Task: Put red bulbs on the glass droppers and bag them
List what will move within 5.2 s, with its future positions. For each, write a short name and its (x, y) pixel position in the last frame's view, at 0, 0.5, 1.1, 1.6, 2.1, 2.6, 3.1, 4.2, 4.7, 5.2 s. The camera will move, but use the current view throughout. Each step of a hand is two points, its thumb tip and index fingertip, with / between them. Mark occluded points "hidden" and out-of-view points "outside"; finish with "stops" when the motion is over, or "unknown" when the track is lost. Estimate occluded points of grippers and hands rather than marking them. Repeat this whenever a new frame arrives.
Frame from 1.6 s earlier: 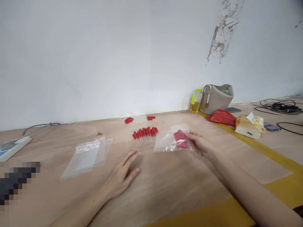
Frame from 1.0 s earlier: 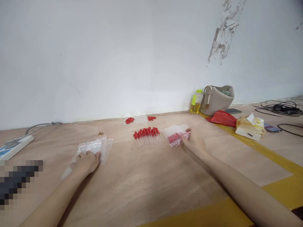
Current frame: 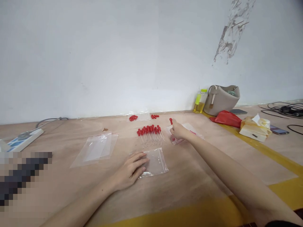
glass dropper with red bulb: (172, 127) (172, 144) (164, 158) (163, 161) (158, 165) stops
glass dropper with red bulb: hidden hidden hidden hidden (161, 134) (161, 132) (165, 128) (166, 156) (158, 163) (158, 163)
right hand: (172, 131)/(171, 124) (171, 143)/(178, 132) (171, 158)/(173, 153) (169, 162)/(171, 156) (166, 158)/(165, 162) (159, 129)/(161, 127) (167, 125)/(164, 126) (172, 157)/(171, 154) (171, 141)/(170, 140) (157, 132)/(158, 131)

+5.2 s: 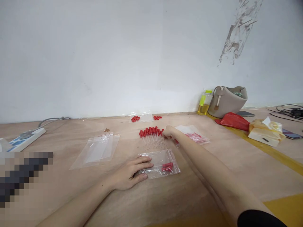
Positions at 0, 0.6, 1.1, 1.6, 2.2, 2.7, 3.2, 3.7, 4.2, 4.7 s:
glass dropper with red bulb: (165, 136) (183, 148) (169, 160) (159, 160) (159, 160) (159, 160) (159, 160) hidden hidden hidden
glass dropper with red bulb: hidden hidden hidden hidden hidden (184, 141) (173, 155) (162, 162) stops
glass dropper with red bulb: hidden hidden hidden hidden hidden (168, 138) (168, 138) (168, 138) (168, 138) (172, 133)
left hand: (146, 176)/(154, 165) (146, 176)/(154, 165) (146, 176)/(153, 158) (147, 175)/(155, 165) (147, 175)/(154, 164) (146, 175)/(154, 166) (146, 176)/(155, 163) stops
right hand: (160, 134)/(161, 133) (181, 146)/(186, 139) (176, 159)/(172, 157) (177, 151)/(176, 149) unknown

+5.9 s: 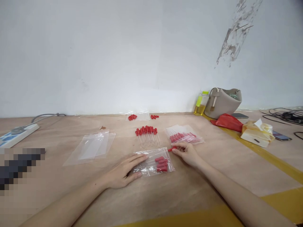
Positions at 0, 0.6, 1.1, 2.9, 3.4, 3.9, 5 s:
clear zip bag: (154, 162) (153, 162) (154, 162) (173, 134) stops
clear zip bag: hidden hidden hidden (142, 163) (145, 164) (147, 161) (150, 163)
glass dropper with red bulb: (166, 152) (154, 157) (152, 158) hidden hidden hidden hidden
glass dropper with red bulb: hidden hidden (157, 136) (159, 135) (167, 131) (175, 142) (154, 164)
left hand: (140, 174)/(148, 157) (141, 173)/(149, 158) (141, 173)/(151, 163) (144, 178)/(149, 159) (146, 180)/(153, 162) (139, 170)/(143, 156) (144, 171)/(149, 158)
right hand: (173, 150)/(172, 146) (169, 153)/(165, 148) (167, 154)/(166, 151) (159, 134)/(158, 134) (166, 130)/(165, 124) (174, 139)/(181, 134) (167, 168)/(161, 157)

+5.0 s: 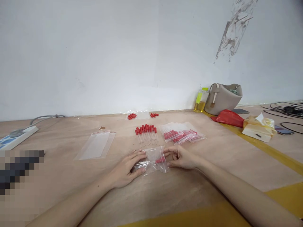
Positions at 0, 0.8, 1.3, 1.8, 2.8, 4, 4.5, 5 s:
clear zip bag: (151, 161) (153, 158) (157, 160) (158, 161) (156, 160) (159, 162) stops
glass dropper with red bulb: hidden (157, 134) (157, 134) (163, 129) (160, 160) stops
glass dropper with red bulb: hidden hidden hidden hidden (156, 133) (157, 131) (180, 142) (178, 146)
right hand: (168, 166)/(162, 156) (168, 153)/(170, 149) (156, 134)/(156, 133) (162, 129)/(161, 124) (172, 160)/(167, 153) (156, 129)/(158, 123) (180, 139)/(184, 132) (182, 147)/(184, 141)

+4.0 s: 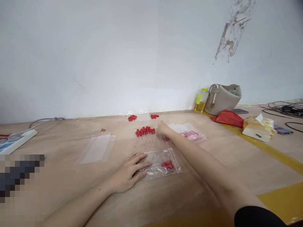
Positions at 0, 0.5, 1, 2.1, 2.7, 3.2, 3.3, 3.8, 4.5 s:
glass dropper with red bulb: (159, 132) (181, 144) (180, 148) (169, 157) (162, 163) stops
glass dropper with red bulb: hidden hidden hidden hidden (156, 135) (156, 135) (156, 135) (173, 132) (179, 148)
left hand: (145, 172)/(152, 164) (146, 172)/(152, 163) (146, 172)/(152, 163) (146, 171)/(151, 156) (147, 170)/(152, 156) (144, 168)/(151, 160) (144, 169)/(152, 162) (146, 170)/(153, 164) (146, 171)/(151, 157)
right hand: (157, 131)/(159, 124) (182, 140)/(186, 133) (183, 148)/(185, 142) (177, 155)/(177, 152) (171, 154)/(171, 154) (161, 133)/(160, 133) (156, 132)/(156, 131) (169, 125)/(168, 127) (181, 145)/(183, 142)

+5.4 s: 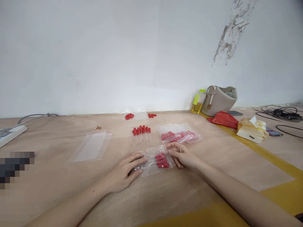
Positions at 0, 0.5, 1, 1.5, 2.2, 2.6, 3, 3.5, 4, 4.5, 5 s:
clear zip bag: (154, 160) (158, 162) (157, 162) (157, 162) (155, 162) (155, 162) (154, 161) (157, 161) (164, 130) (164, 134) (165, 135)
clear zip bag: hidden hidden hidden hidden hidden hidden (91, 147) (91, 147) (94, 144) (98, 140) (152, 164)
glass dropper with red bulb: (150, 134) (151, 134) (164, 137) (182, 141) (162, 154) (157, 155) (153, 156) (155, 156) hidden hidden hidden
right hand: (169, 151)/(168, 149) (152, 133)/(152, 132) unknown

